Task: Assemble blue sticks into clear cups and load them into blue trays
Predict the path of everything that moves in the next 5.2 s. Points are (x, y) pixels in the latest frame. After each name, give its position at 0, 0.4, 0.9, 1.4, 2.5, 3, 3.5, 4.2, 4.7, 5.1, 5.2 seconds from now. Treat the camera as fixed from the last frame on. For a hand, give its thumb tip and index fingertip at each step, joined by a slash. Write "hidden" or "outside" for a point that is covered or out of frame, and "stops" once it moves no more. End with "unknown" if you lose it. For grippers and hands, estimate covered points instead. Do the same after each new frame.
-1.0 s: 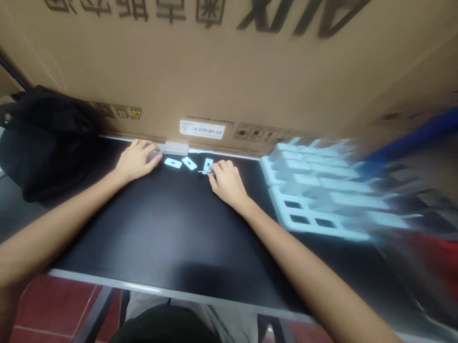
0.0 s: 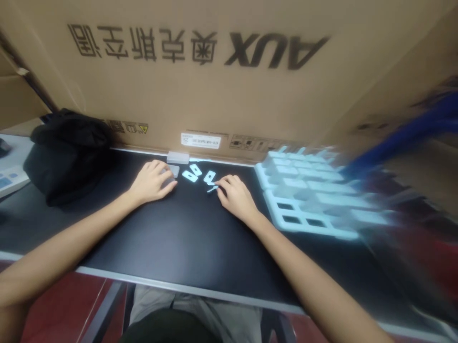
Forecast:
clear plastic cup: (167, 180) (160, 182) (177, 185) (196, 188) (208, 191) (206, 192) (198, 176) (207, 190) (207, 193) (212, 194) (211, 194)
blue slotted lid: (190, 176) (199, 179) (205, 193) (205, 193) (199, 198) (198, 197) (206, 170) (208, 181) (207, 186) (211, 186) (211, 186)
blue plastic stick: (213, 189) (222, 190) (222, 192) (223, 192) (224, 182) (224, 182) (228, 186) (235, 175) (222, 180) (217, 184) (216, 185)
blue plastic stick: (212, 184) (220, 179) (221, 178) stops
left hand: (174, 184)/(172, 181) (199, 187)/(195, 187) (179, 190)/(171, 184) (193, 199)/(203, 184) (206, 206)/(211, 187) (204, 204)/(212, 191) (203, 182)/(201, 164) (210, 202)/(212, 182) (210, 205)/(212, 184) stops
right hand: (220, 188)/(214, 186) (229, 183)/(225, 181) (216, 192)/(214, 186) (216, 194)/(215, 193) (210, 201)/(203, 178) (208, 200)/(200, 181) (227, 189)/(228, 188) (227, 180)/(232, 180) (218, 183)/(217, 186) (205, 195)/(215, 175) (204, 195)/(216, 174)

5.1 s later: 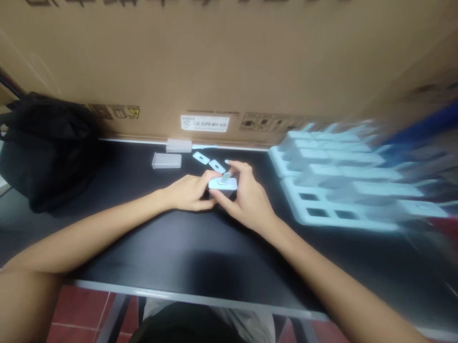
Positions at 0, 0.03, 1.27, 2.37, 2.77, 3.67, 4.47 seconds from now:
clear plastic cup: (223, 191) (222, 192) (363, 201) (354, 205) (355, 199) (333, 194) (333, 194)
clear plastic cup: (167, 161) (167, 161) (167, 161) (167, 161) (167, 161) (187, 155) (212, 177)
blue slotted lid: (223, 183) (223, 183) (416, 195) (375, 196) (361, 188) (344, 185) (344, 185)
blue slotted lid: (217, 166) (217, 166) (217, 166) (217, 166) (217, 166) (215, 170) (215, 189)
blue plastic stick: (226, 176) (226, 176) (439, 191) hidden hidden hidden hidden
left hand: (214, 200)/(219, 179) (215, 201)/(219, 179) (200, 154)/(193, 179) (200, 183)/(210, 186) (198, 174)/(204, 175) (204, 150)/(195, 168) (241, 167)/(217, 171)
right hand: (212, 190)/(224, 165) (212, 190)/(225, 164) (342, 197)/(440, 160) (347, 191)/(353, 193) (339, 186)/(346, 192) (220, 183)/(218, 182) (220, 194)/(217, 187)

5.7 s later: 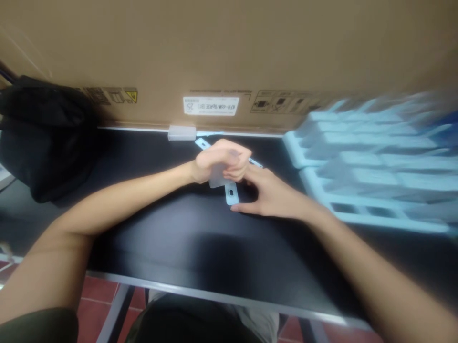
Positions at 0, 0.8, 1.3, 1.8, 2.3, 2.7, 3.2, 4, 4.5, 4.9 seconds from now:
clear plastic cup: (218, 174) (232, 169) (235, 165) (235, 167) (237, 167) (238, 168) (239, 167) (228, 178) (203, 154) (199, 150)
blue slotted lid: (231, 192) hidden hidden hidden hidden hidden hidden (223, 185) (202, 162) (199, 159)
left hand: (253, 163)/(227, 169) (247, 167)/(235, 180) (250, 163)/(237, 175) (249, 166)/(238, 177) (253, 166)/(240, 176) (254, 168)/(239, 178) (257, 169)/(240, 178) (253, 152)/(234, 169) (221, 129)/(208, 144) (211, 122)/(203, 137)
right hand: (231, 206)/(227, 182) (224, 204)/(235, 177) (220, 202)/(231, 171) (219, 197)/(238, 160) (219, 195)/(236, 159) (222, 194)/(233, 165) (219, 193)/(235, 165) (232, 190)/(238, 176) stops

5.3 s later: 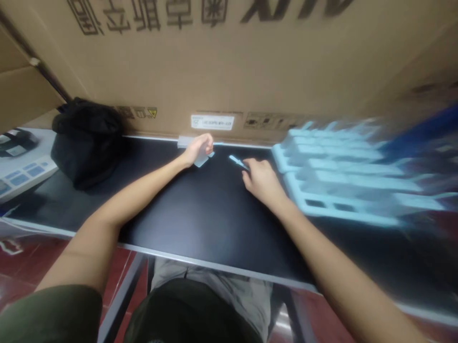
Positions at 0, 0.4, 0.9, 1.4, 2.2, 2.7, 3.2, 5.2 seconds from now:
clear plastic cup: (202, 154) (199, 151) (216, 162) (240, 165) (250, 167) (350, 176) (370, 210) hidden
clear plastic cup: (187, 142) (187, 142) (187, 142) (187, 142) (187, 142) (187, 142) (187, 142) (204, 132)
blue slotted lid: (202, 162) (203, 162) (219, 177) (255, 162) (256, 157) (378, 169) (389, 198) hidden
blue slotted lid: (212, 153) (212, 153) (212, 153) (212, 153) (212, 153) (212, 153) (212, 153) (215, 163)
blue plastic stick: (239, 163) (238, 177) (235, 185) (269, 157) (262, 149) (394, 165) hidden hidden
left hand: (213, 133)/(208, 145) (198, 132)/(198, 140) (211, 133)/(216, 152) (234, 147)/(244, 158) (241, 160)/(237, 162) (248, 174)/(244, 170) (240, 184)/(248, 182) (211, 125)/(211, 136)
right hand: (246, 172)/(242, 165) (246, 185)/(242, 183) (229, 182)/(225, 186) (258, 162)/(258, 147) (238, 170)/(268, 143) (303, 174)/(373, 147) (344, 195)/(416, 194) (217, 181)/(217, 163)

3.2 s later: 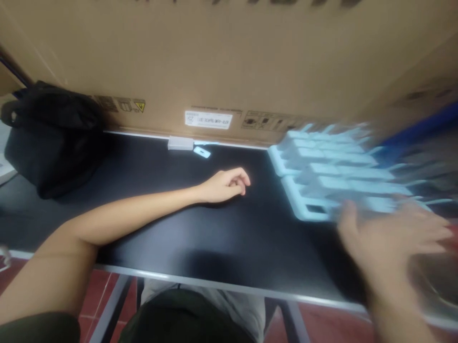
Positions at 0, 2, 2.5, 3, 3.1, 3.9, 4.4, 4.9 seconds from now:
clear plastic cup: (181, 144) (199, 132) (216, 151) (220, 158) (224, 158) (232, 165) (232, 165) (260, 146)
blue slotted lid: (203, 152) (210, 166) (218, 170) (222, 173) (226, 171) (226, 176) (225, 176) (243, 155)
blue plastic stick: (205, 143) (205, 143) (205, 143) (205, 143) (205, 143) (205, 143) (216, 146) (220, 156)
left hand: (238, 189)/(246, 187) (206, 124)/(206, 136) (222, 142)/(217, 138) (223, 179)/(224, 149) (224, 179)/(225, 152) (222, 181)/(220, 171) (203, 152)/(206, 150) (208, 157)/(206, 156)
right hand: (343, 201)/(407, 199) (212, 185)/(212, 166) (233, 176)/(236, 160) (226, 180)/(229, 168) (225, 179)/(228, 168) (230, 175)/(231, 172) (229, 176)/(230, 174) (244, 155)/(262, 153)

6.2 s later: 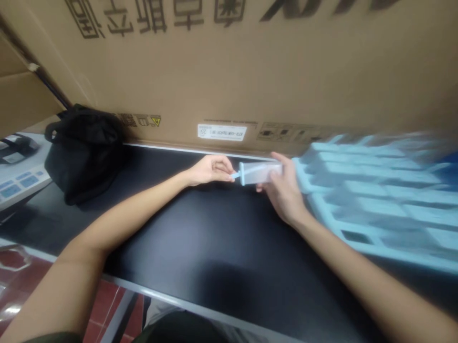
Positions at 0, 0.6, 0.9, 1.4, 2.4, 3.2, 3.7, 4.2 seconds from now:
clear plastic cup: (262, 172) (245, 194) (376, 225) (380, 229) (384, 235) (397, 240) (375, 236) (362, 231)
blue slotted lid: (242, 173) (232, 183) (420, 216) (419, 221) (418, 226) (427, 234) (412, 234) (385, 228)
blue plastic stick: (238, 174) (225, 176) (451, 205) (451, 212) (451, 219) hidden hidden hidden
left hand: (234, 182)/(227, 172) (233, 181)/(248, 157) (238, 170)/(245, 174) (239, 174)/(241, 177) (242, 177)/(241, 180) (241, 181)/(240, 179) stops
right hand: (269, 170)/(269, 158) (242, 194)/(245, 173) (373, 228)/(423, 233) unknown

